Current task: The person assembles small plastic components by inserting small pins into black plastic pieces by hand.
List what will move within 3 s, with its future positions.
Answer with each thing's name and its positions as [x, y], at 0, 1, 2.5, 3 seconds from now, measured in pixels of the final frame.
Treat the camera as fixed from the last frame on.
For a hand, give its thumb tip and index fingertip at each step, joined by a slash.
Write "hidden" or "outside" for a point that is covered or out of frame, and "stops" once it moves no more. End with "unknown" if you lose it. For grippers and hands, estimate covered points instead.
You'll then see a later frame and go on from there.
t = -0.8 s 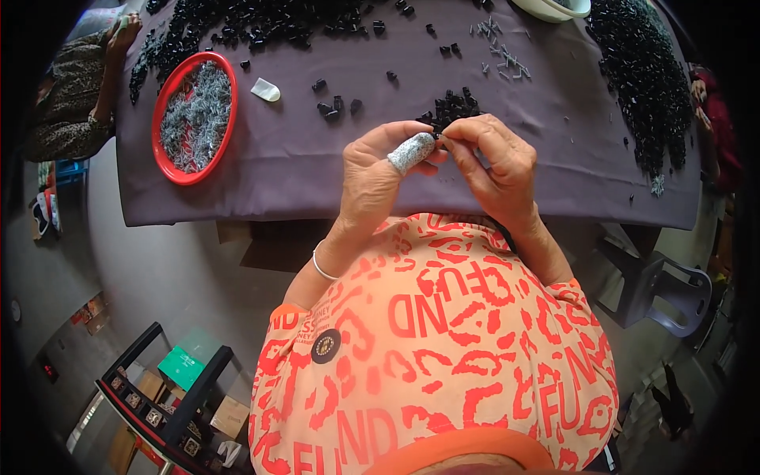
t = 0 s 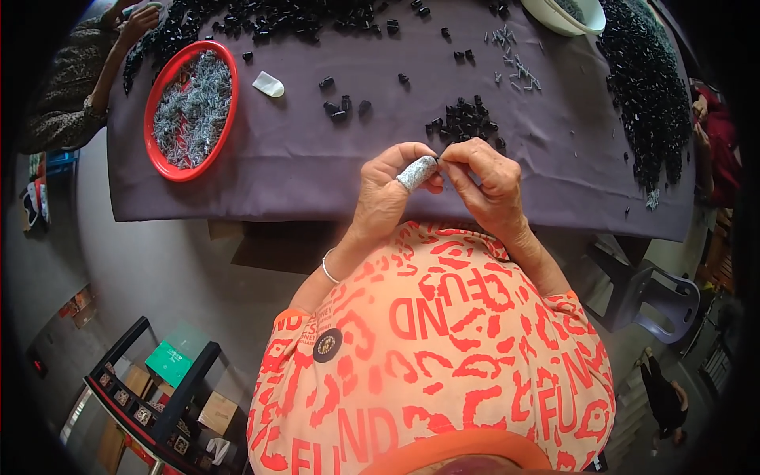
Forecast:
small black plastic piece: [436, 158] [417, 143] [445, 156] [441, 163]
left hand: [426, 161]/[434, 156] [403, 141]/[415, 133] [434, 164]/[434, 149] [432, 169]/[435, 156]
right hand: [449, 163]/[447, 157] [482, 115]/[479, 106] [463, 168]/[465, 154] [460, 171]/[458, 159]

